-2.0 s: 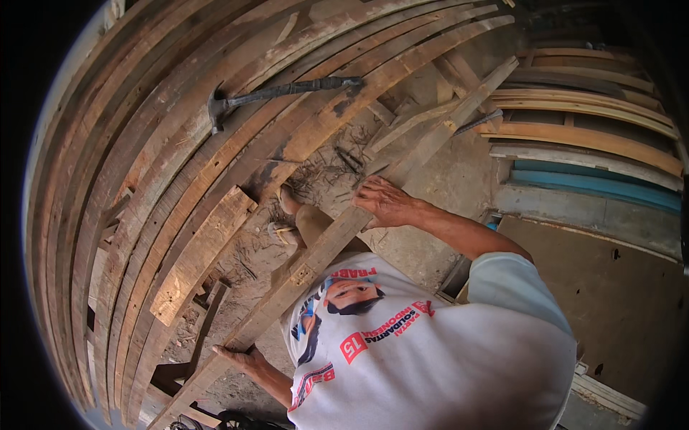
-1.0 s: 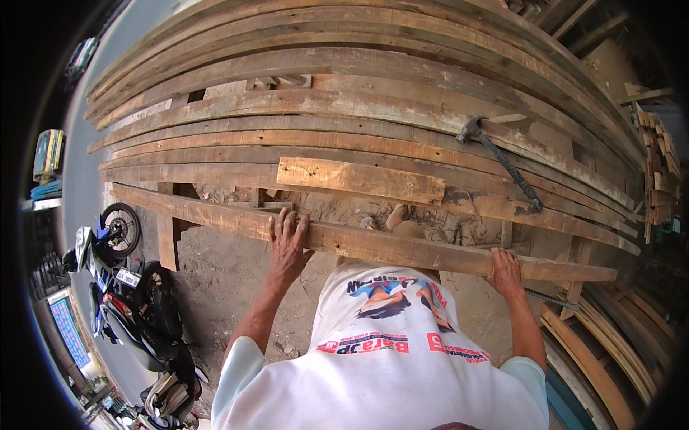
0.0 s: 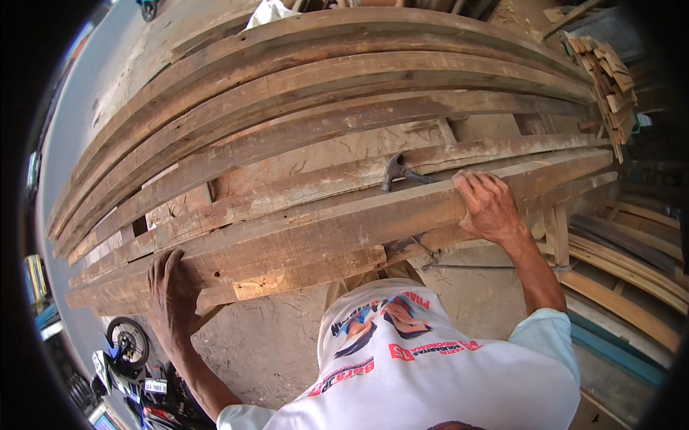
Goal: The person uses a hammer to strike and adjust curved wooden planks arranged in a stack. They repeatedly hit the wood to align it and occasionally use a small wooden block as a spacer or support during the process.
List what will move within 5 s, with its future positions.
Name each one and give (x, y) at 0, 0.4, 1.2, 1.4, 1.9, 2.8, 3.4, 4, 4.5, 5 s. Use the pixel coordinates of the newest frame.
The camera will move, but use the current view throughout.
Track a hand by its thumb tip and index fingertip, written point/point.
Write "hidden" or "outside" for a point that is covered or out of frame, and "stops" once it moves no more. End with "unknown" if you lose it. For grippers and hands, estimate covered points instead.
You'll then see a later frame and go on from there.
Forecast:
long brown wooden beam: (323, 239) (285, 176) (298, 147) stops
long grey weathered plank: (312, 188) (312, 188) (312, 188) (310, 183) (346, 167) (366, 151) (317, 180) (295, 230) (310, 254) (349, 275)
claw hammer with dark handle: (422, 178) (422, 178) (422, 178) (422, 178) (435, 182) (439, 233) stops
left hand: (188, 288)/(178, 253) (196, 193)/(187, 159) (225, 173)/(206, 156) (262, 202)/(251, 167) (276, 190)/(270, 159) (282, 181)/(273, 156) (266, 202)/(247, 176) (186, 253)/(210, 244) (196, 290)/(213, 255) (221, 321)/(239, 287)
right hand: (465, 210)/(459, 179) (416, 136)/(408, 101) (377, 140)/(386, 126) (382, 142)/(405, 136) (415, 161)/(420, 144) (430, 137)/(435, 116) (424, 166)/(424, 144) (457, 222)/(459, 186) (484, 255)/(503, 220) (511, 255)/(524, 231)

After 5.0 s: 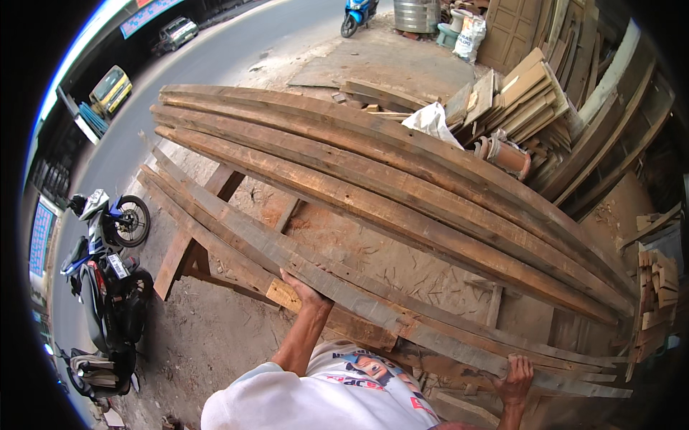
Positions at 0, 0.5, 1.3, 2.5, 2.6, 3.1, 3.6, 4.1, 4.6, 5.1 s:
long grey weathered plank: (382, 315) (423, 395) (376, 398) (333, 383) (330, 383) (327, 386) (335, 394) (326, 393) (324, 394) (319, 384)
claw hammer with dark handle: (446, 346) (446, 346) (446, 346) (437, 325) (437, 327) (441, 356) (381, 396) (381, 405) (389, 408) (390, 399)
left hand: (278, 270)/(314, 263) (275, 339)/(313, 323) (290, 361)/(317, 352) (294, 367)/(304, 366) (293, 368)/(302, 368) (296, 387)/(292, 377) (339, 413)/(338, 388) (331, 420)/(331, 397) (334, 420)/(337, 408) (330, 410)/(335, 397)
right hand: (491, 375)/(510, 359) (477, 410)/(491, 404) (445, 425)/(463, 417) (426, 349)/(431, 337) (424, 351)/(429, 340) (405, 391)/(416, 387) (355, 424)/(364, 420) outside/(356, 427) outside/(362, 426) (347, 425)/(358, 415)

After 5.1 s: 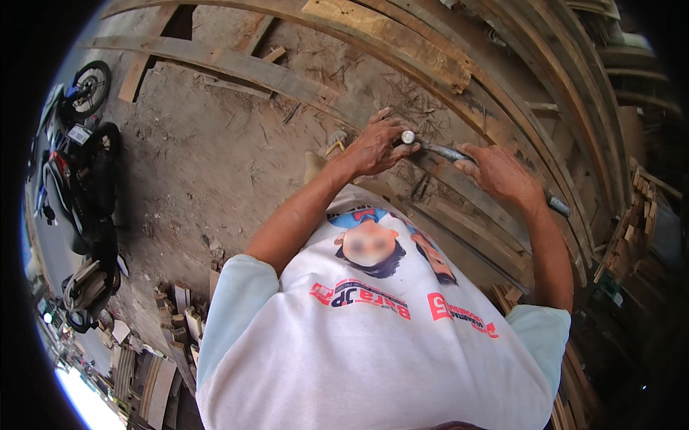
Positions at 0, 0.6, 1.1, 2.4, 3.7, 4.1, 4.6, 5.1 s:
long grey weathered plank: (377, 129) (411, 127) (407, 134) (396, 134) (391, 135) (381, 128) (376, 110) (382, 121)
claw hammer with dark handle: (463, 159) (470, 173) (446, 193) (483, 246) (441, 199) (454, 194) (410, 185) (413, 188)
left hand: (416, 154)/(417, 134) (367, 115)/(378, 101) (370, 112)/(388, 100) (358, 122)/(370, 106) (353, 120)/(366, 106) (352, 116)/(361, 108) (355, 117)/(359, 103) (355, 131)/(365, 106)
right hand: (459, 166)/(463, 154) (463, 171)/(465, 172) (439, 186)/(444, 191) (459, 208)/(453, 208) (427, 200)/(438, 208) (444, 194)/(457, 199) (395, 186)/(395, 197) (402, 187)/(403, 201)

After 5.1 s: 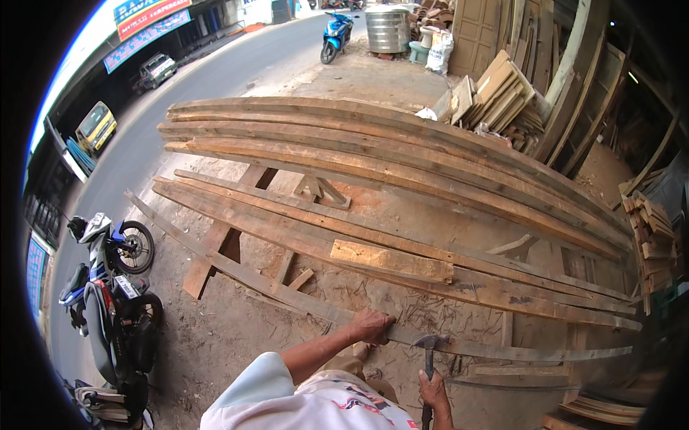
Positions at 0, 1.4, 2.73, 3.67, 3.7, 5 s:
long grey weathered plank: (398, 334) (258, 296) (208, 271) (215, 273) (215, 273) (211, 268)
claw hammer with dark handle: (428, 371) (270, 311) (188, 265) (176, 240) (182, 247) (191, 266)
left hand: (382, 343)/(387, 325) (215, 332)/(217, 329) (175, 243)/(176, 249) (181, 242)/(182, 246) (180, 242)/(182, 245) (181, 240)/(184, 240)
right hand: (419, 372)/(422, 381) (262, 314)/(273, 321) (185, 267)/(191, 263) (175, 247)/(183, 250) (179, 255)/(187, 256) (188, 266)/(194, 272)

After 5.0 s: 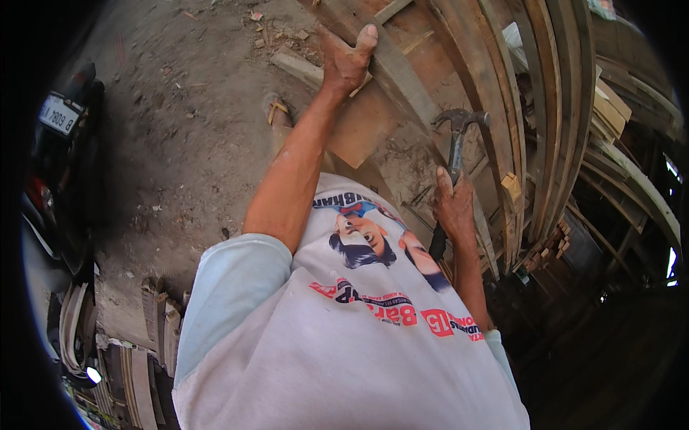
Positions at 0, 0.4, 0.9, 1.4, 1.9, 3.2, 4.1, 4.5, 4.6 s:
long grey weathered plank: (444, 145) (445, 141) (450, 135) (443, 138) (442, 141) (446, 164) (451, 162) (464, 155) (465, 151)
claw hammer with dark handle: (454, 170) (475, 153) (546, 143) (513, 157) (464, 156) (483, 172) (484, 170) (527, 177) (564, 201)
left hand: (377, 30)/(339, 8) (373, 26)/(344, 4) (373, 17)/outside (371, 21)/(340, 0) (376, 27)/(361, 10) (386, 70)/(347, 55) (390, 19)/(352, 16) (404, 16)/(340, 8) (404, 11)/(346, 2)
right hand: (441, 164)/(444, 175) (466, 164)/(470, 179) (501, 138)/(503, 142) (486, 153)/(480, 165) (452, 165)/(458, 178) (485, 186)/(493, 169) (479, 176)/(491, 170) (513, 190)/(516, 185) (554, 197)/(543, 192)

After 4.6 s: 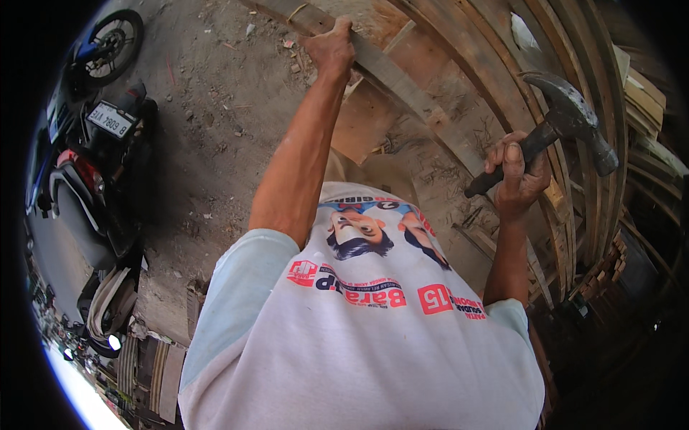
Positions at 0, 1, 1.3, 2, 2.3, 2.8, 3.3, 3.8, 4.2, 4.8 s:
long grey weathered plank: (452, 140) (439, 183) (454, 149) stops
claw hammer with dark handle: (533, 145) (350, 161) (548, 167) (580, 190) (491, 76) (321, 83) (274, 41) (226, 1) outside outside
left hand: (347, 21)/(310, 27) (333, 35)/(292, 44) (347, 27)/(307, 34) (337, 12)/(298, 28) (302, 37)/(294, 48) (253, 106)/(273, 68) (348, 46)/(355, 21) (264, 44)/(277, 35) (221, 5)/outside (214, 0)/outside
right hand: (512, 141)/(502, 141) (314, 170)/(317, 140) (578, 145)/(563, 158) (643, 228)/(618, 215) (503, 48)/(482, 51) (302, 109)/(321, 117) (582, 30)/outside (290, 13)/(282, 31) outside outside

